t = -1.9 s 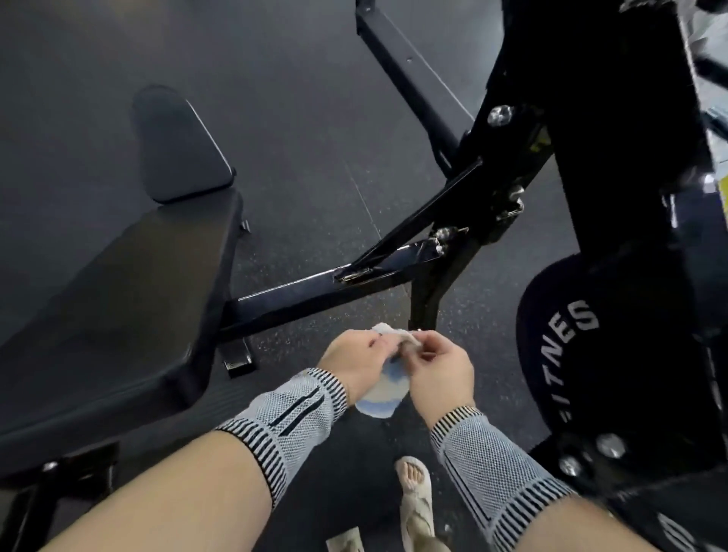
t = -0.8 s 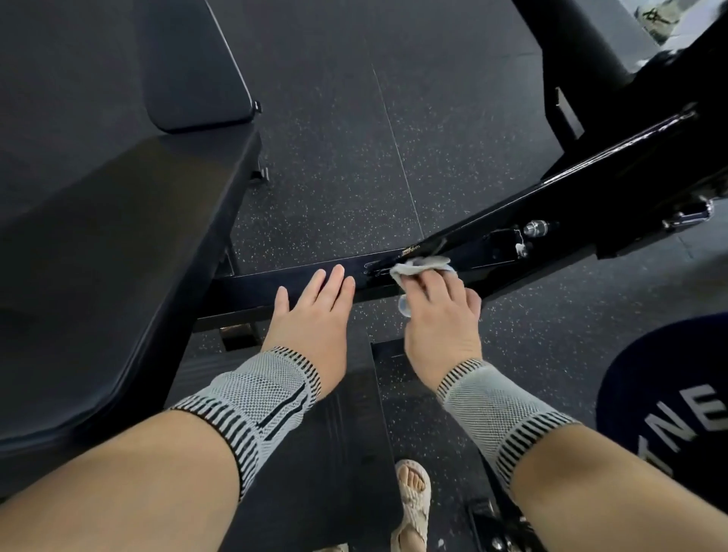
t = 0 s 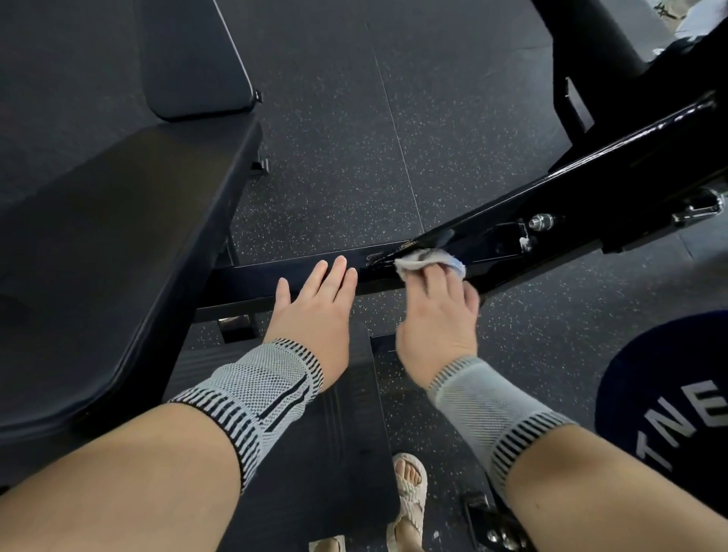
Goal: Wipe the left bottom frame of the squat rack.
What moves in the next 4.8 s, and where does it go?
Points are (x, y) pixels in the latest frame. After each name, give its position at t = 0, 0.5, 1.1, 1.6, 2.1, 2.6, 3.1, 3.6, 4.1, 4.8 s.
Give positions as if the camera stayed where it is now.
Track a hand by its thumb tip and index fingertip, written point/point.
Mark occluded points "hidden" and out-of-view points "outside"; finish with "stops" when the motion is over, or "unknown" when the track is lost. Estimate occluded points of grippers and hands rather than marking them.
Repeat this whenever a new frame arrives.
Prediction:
blue and white cloth: (430, 262) (376, 265) (380, 248) (384, 281) (408, 243) (390, 244) (360, 298) (416, 304) (405, 271) (402, 271)
left hand: (336, 325)/(349, 258) (352, 307)/(355, 262) (367, 254)/(359, 261) (439, 187)/(427, 236) (366, 264)/(367, 265) (359, 292)/(356, 302) (401, 361)/(405, 362) (389, 285)/(392, 286) (347, 295)/(352, 255) (343, 304)/(355, 249)
right hand: (406, 317)/(403, 261) (378, 279)/(367, 275) (456, 275)/(447, 257) (426, 269)/(431, 225) (439, 269)/(436, 303) (436, 248)/(442, 289) (416, 325)/(389, 279) (443, 292)/(444, 284) (421, 295)/(421, 258) (407, 293)/(410, 265)

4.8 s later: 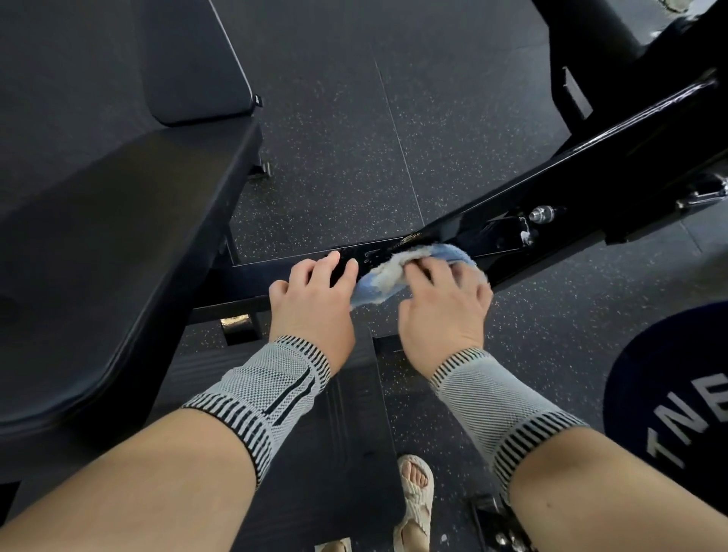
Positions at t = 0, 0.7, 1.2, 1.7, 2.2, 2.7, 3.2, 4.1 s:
blue and white cloth: (400, 267) (498, 277) (520, 268) (515, 271) (518, 244) (516, 259) (516, 227) (519, 231)
left hand: (341, 301)/(352, 246) (436, 319)/(452, 303) (504, 292)/(522, 230) (490, 292)/(518, 230) (502, 287)/(511, 216) (490, 298)/(512, 228) (484, 280)/(511, 214) (490, 296)/(510, 228)
right hand: (406, 289)/(408, 261) (521, 253)/(510, 243) (537, 259)/(532, 248) (520, 280)/(512, 245) (512, 287)/(526, 217) (517, 305)/(529, 227) (505, 283)/(520, 212) (513, 292)/(522, 220)

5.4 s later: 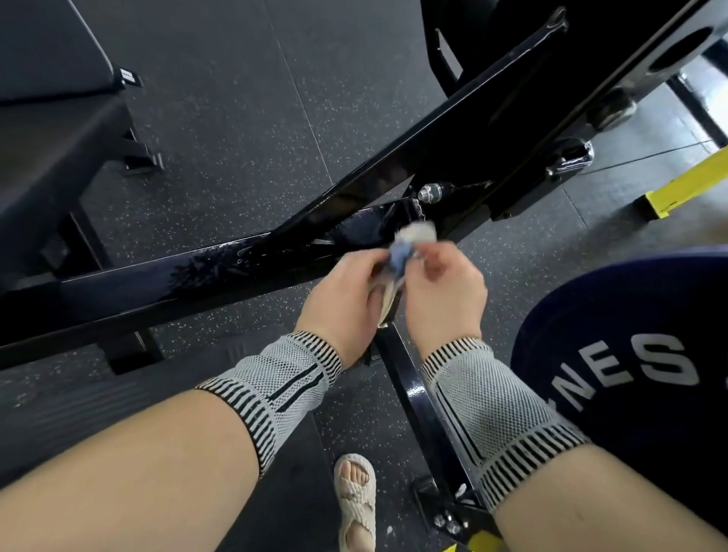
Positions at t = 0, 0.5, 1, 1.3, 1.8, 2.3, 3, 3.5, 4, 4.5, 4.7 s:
blue and white cloth: (400, 259) (329, 276) (382, 390) (378, 383) (357, 344) (359, 337) (358, 338) (358, 343) (356, 345) (358, 338) (361, 341)
left hand: (380, 283)/(389, 256) (311, 321)/(322, 307) (323, 393)/(342, 371) (341, 371)/(356, 351) (345, 351)/(355, 326) (339, 350)/(355, 325) (342, 353)/(355, 325) (338, 352)/(355, 325) stops
right hand: (418, 256)/(408, 247) (340, 288)/(331, 278) (383, 390)/(384, 376) (384, 389)/(377, 378) (354, 352)/(366, 327) (355, 349)/(369, 321) (354, 348)/(368, 317) (358, 351)/(369, 326) (360, 347)/(366, 322) (362, 336)/(365, 324) (359, 350)/(370, 326)

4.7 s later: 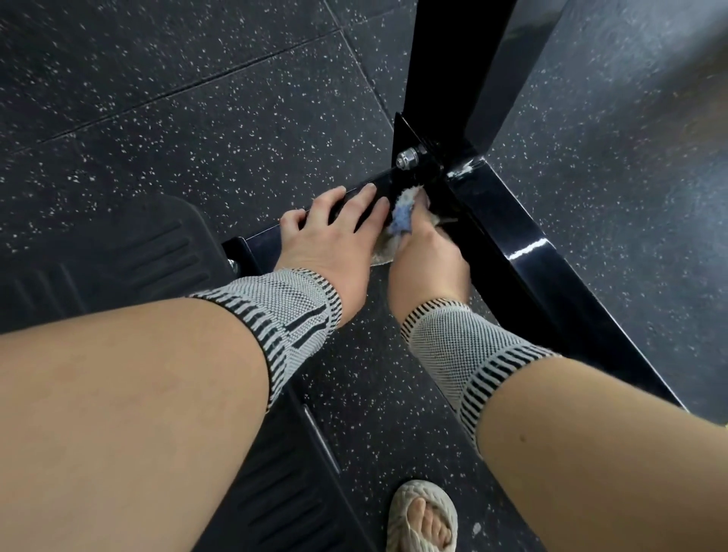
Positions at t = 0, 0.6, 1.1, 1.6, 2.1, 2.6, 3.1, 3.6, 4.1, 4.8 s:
blue and white cloth: (402, 222) (403, 228) (458, 172) (433, 206) (436, 198) (429, 207) (436, 199) (445, 212) (418, 273) (686, 489)
left hand: (348, 262)/(380, 182) (352, 263)/(383, 184) (351, 263)/(381, 183) (361, 263)/(381, 186) (358, 279)/(381, 189) (357, 278)/(379, 188) (357, 280)/(377, 190) (355, 275)/(379, 186) (379, 257)/(385, 213) (717, 464)/(705, 481)
right hand: (399, 245)/(419, 184) (409, 245)/(423, 179) (506, 138)/(520, 123) (448, 196)/(459, 167) (446, 183)/(475, 155) (451, 194)/(451, 161) (440, 198)/(474, 175) (465, 199)/(482, 179) (426, 293)/(425, 271) outside/(688, 531)

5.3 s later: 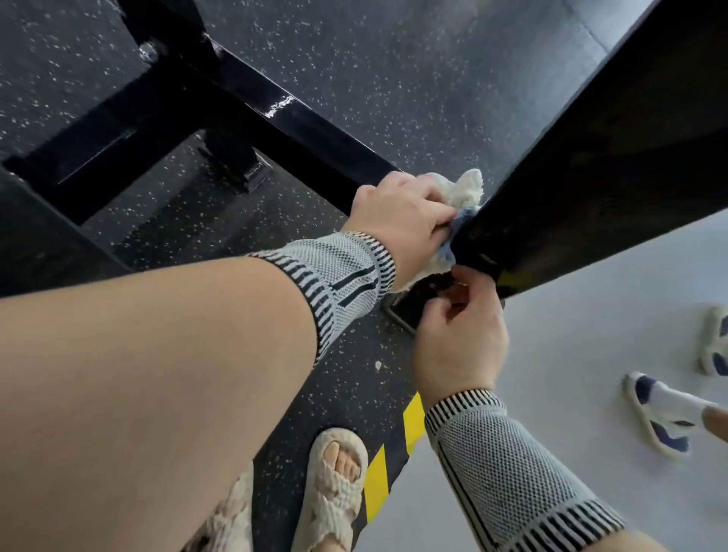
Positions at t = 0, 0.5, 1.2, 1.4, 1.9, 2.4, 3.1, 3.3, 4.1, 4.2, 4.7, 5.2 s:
blue and white cloth: (455, 216) (460, 213) (464, 213) (425, 231) (466, 210) (465, 206) (448, 220) (458, 207) (463, 204) (463, 203) (460, 150) (445, 217)
left hand: (459, 220)/(465, 214) (451, 230)/(465, 212) (448, 222)/(457, 220) (410, 245)/(415, 246) (457, 219)/(472, 214) (454, 220)/(454, 224) (438, 240)/(436, 247) (453, 221)/(448, 230) (463, 223)/(463, 215) (464, 225)/(463, 214) (455, 151)/(451, 151) (415, 260)/(444, 244)
right hand: (445, 297)/(453, 265) (433, 306)/(458, 255) (441, 297)/(457, 251) (440, 295)/(457, 249) (444, 286)/(447, 243) (441, 285)/(449, 240) (450, 290)/(444, 270) (447, 291)/(442, 269) (412, 338)/(448, 269) (413, 336)/(445, 269) (442, 312)/(446, 269) (448, 307)/(450, 269)

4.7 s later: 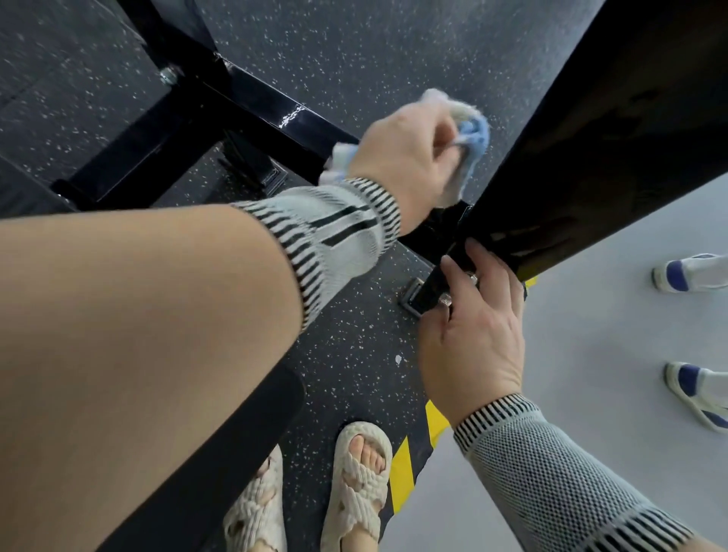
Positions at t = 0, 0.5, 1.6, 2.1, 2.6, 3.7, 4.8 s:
blue and white cloth: (457, 142) (450, 209) (429, 197) (434, 213) (432, 387) hidden hidden
left hand: (453, 144)/(449, 145) (422, 253)/(450, 236) (424, 182)/(427, 193) (414, 242)/(444, 233) (374, 358)/(437, 338) unknown
right hand: (447, 301)/(451, 260) (454, 296)/(455, 259) (439, 290)/(426, 267) (469, 298)/(448, 282) (561, 407)/(503, 299) unknown

